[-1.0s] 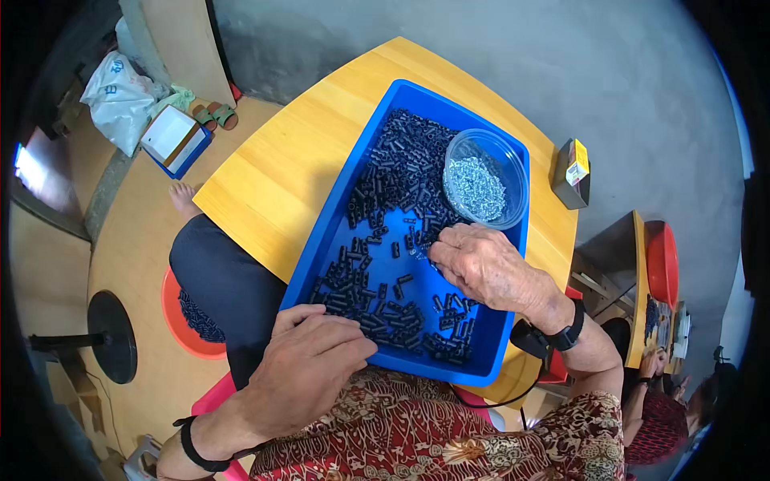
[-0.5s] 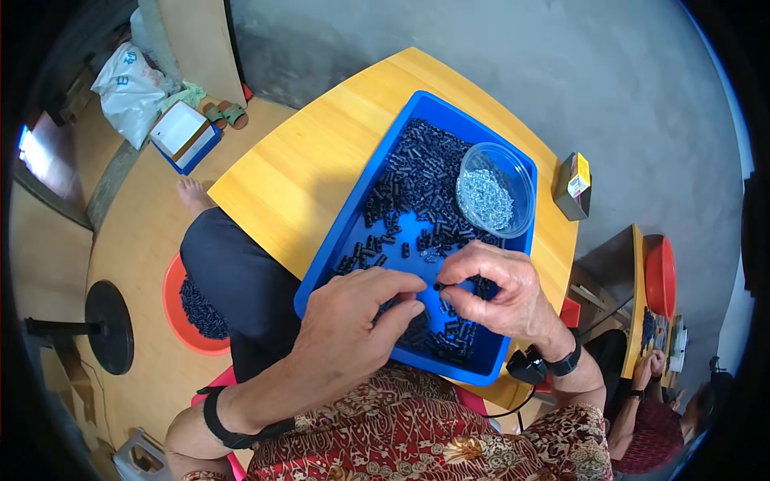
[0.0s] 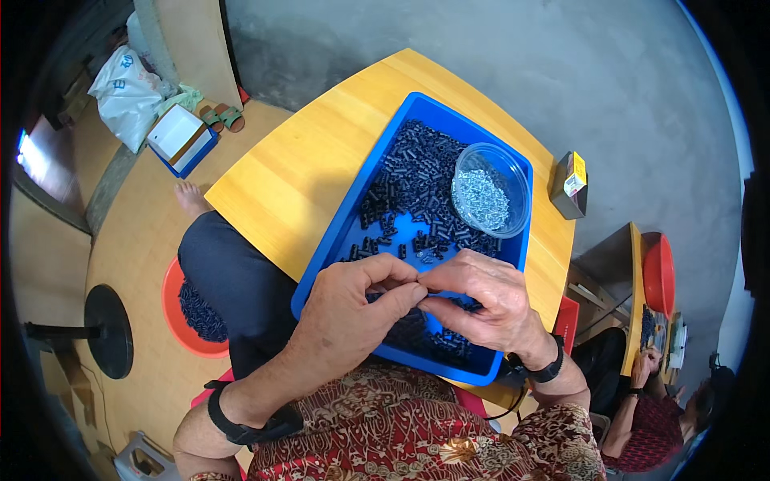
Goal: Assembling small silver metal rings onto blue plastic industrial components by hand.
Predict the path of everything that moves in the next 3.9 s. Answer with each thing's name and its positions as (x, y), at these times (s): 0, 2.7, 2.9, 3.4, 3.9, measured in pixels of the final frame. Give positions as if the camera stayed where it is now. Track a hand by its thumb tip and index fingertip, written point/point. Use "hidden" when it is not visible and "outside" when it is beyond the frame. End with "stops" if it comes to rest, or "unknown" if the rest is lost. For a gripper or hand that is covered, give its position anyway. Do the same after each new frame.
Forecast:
right hand: (423, 305)/(427, 284) (454, 283)/(460, 275) (472, 257)/(472, 250) (479, 275)/(474, 265) (492, 268)/(487, 259)

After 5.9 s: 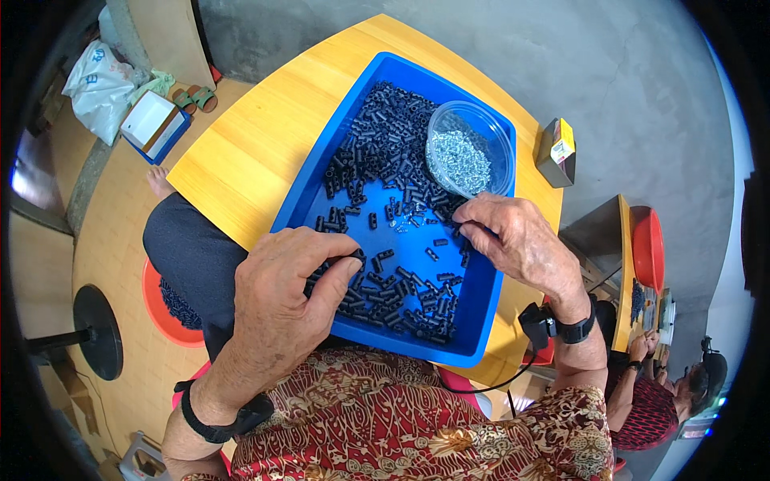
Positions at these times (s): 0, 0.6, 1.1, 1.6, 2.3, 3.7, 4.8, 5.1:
dark blue plastic component: (358, 254) (358, 255) (358, 256) (357, 254) (382, 249) (403, 255) (355, 225) (359, 229)
right hand: (467, 231)/(464, 219) (462, 235)/(455, 219) (450, 232)/(443, 219) (427, 226)/(428, 221) (417, 247)/(420, 238) (433, 246)/(423, 224) (424, 225)/(422, 219) (414, 236)/(419, 229)

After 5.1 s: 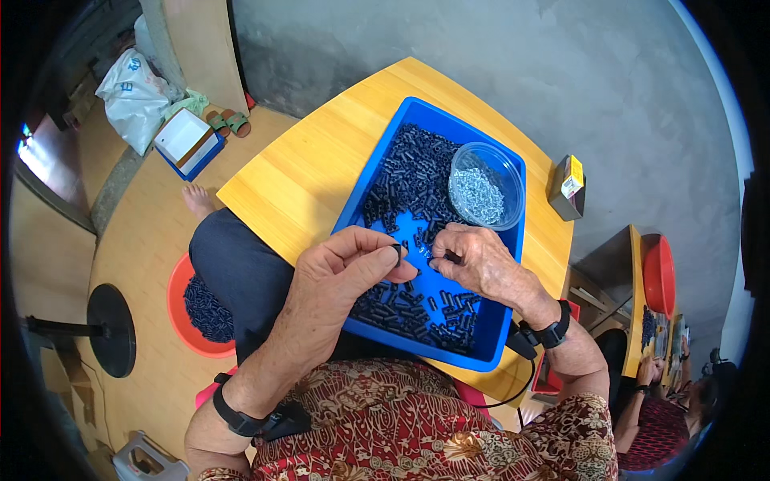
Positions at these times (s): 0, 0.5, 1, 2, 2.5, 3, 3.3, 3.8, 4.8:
dark blue plastic component: (397, 251) (404, 254) (427, 274) (427, 274) (421, 272) (422, 274) (422, 274) (425, 275) (419, 270)
small silver metal ring: hidden (427, 260) (448, 262) (433, 269) (425, 265) (425, 269) (425, 270) (427, 268) (422, 264)
left hand: (390, 253)/(400, 249) (399, 259)/(406, 253) (424, 287)/(421, 275) (423, 286)/(421, 274) (416, 281)/(416, 272) (418, 286)/(414, 273) (417, 288)/(414, 274) (419, 288)/(415, 274) (413, 283)/(411, 271)
right hand: (439, 263)/(443, 257) (436, 260)/(436, 256) (455, 255)/(447, 250) (441, 268)/(436, 262) (437, 255)/(426, 255) (432, 278)/(426, 261) (430, 278)/(424, 263) (440, 259)/(428, 262) (434, 261)/(427, 261)

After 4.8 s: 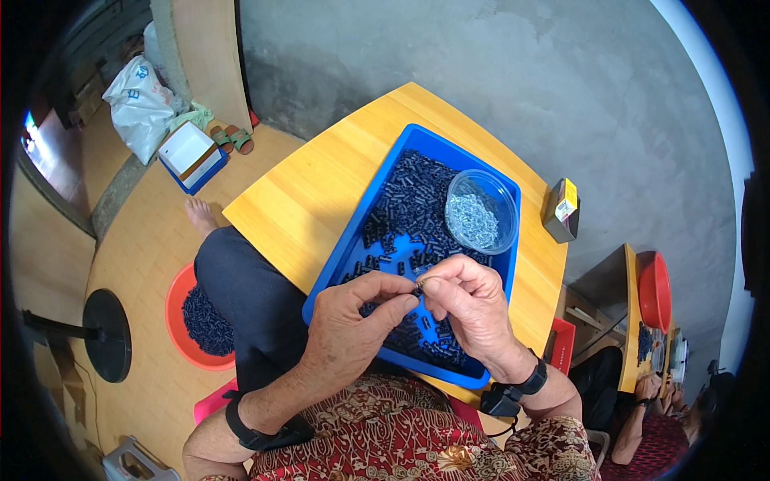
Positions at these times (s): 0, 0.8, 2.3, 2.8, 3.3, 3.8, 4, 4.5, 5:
dark blue plastic component: (416, 291) (418, 298) (415, 292) (417, 290) (413, 285) (409, 280) stops
second dark blue plastic component: hidden hidden hidden hidden hidden hidden (436, 292) (426, 283) (429, 270)
left hand: (410, 303)/(408, 292) (407, 307)/(407, 295) (410, 301)/(413, 290) (413, 298)/(416, 288) (410, 295)/(413, 288) (410, 294)/(412, 287) (406, 289)/(407, 282) stops
right hand: (430, 283)/(424, 282) (432, 303)/(433, 298) (415, 306)/(420, 286) (420, 305)/(422, 282) (416, 302)/(417, 285) (418, 302)/(415, 281) (415, 299)/(416, 257) (427, 287)/(412, 259) (428, 281)/(424, 260)

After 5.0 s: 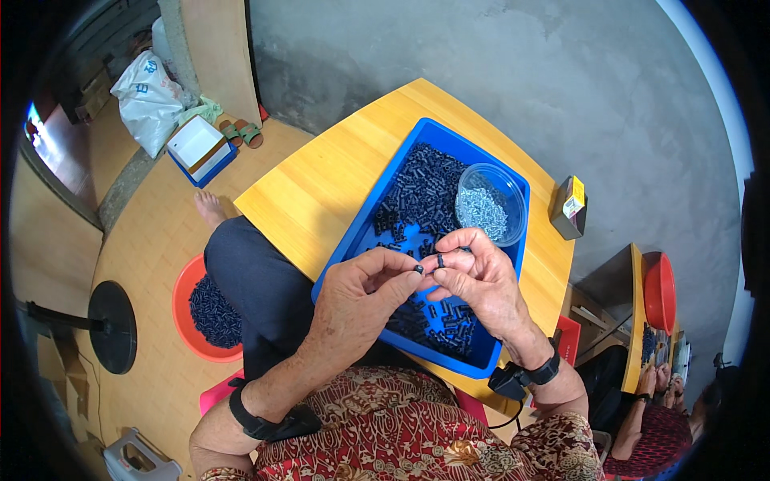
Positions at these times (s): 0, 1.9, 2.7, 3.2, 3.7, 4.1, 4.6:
second dark blue plastic component: (440, 260) (431, 272) (450, 261) (440, 268) (442, 271) (440, 271) (435, 275)
right hand: (440, 271)/(436, 250) (433, 280)/(430, 267) (453, 267)/(451, 256) (448, 271)/(444, 259) (444, 277)/(445, 270) stops

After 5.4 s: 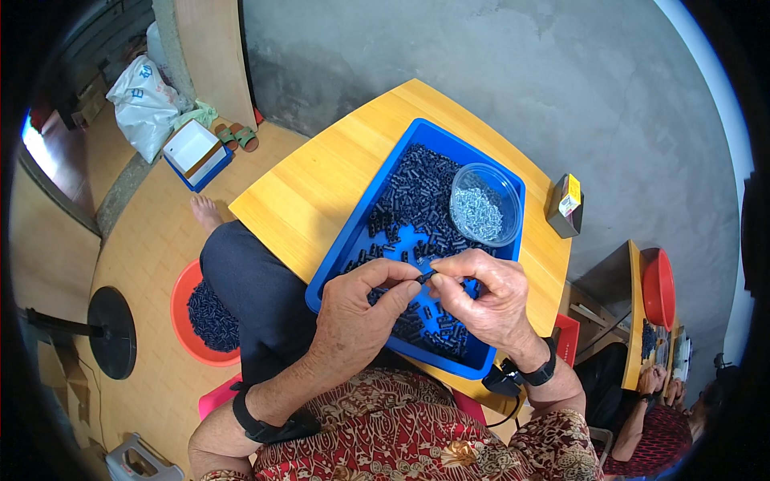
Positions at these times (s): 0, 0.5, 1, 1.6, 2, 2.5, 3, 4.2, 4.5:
dark blue plastic component: (421, 279) (419, 281) (421, 270) (425, 269) (431, 273) (434, 273) (433, 269) (433, 277) (434, 278)
left hand: (413, 290)/(412, 278) (413, 289)/(410, 281) (415, 276)/(421, 275) (419, 278)/(423, 271) (425, 283)/(424, 275) (426, 282)/(427, 274) (426, 279)/(427, 272) (428, 287)/(432, 285) (431, 290)/(434, 288)
right hand: (434, 282)/(438, 271) (427, 287)/(430, 274) (413, 293)/(425, 258) (423, 291)/(431, 261) (437, 279)/(434, 269) (442, 275)/(440, 264) (430, 292)/(438, 260) (427, 296)/(436, 267) (431, 296)/(438, 267)

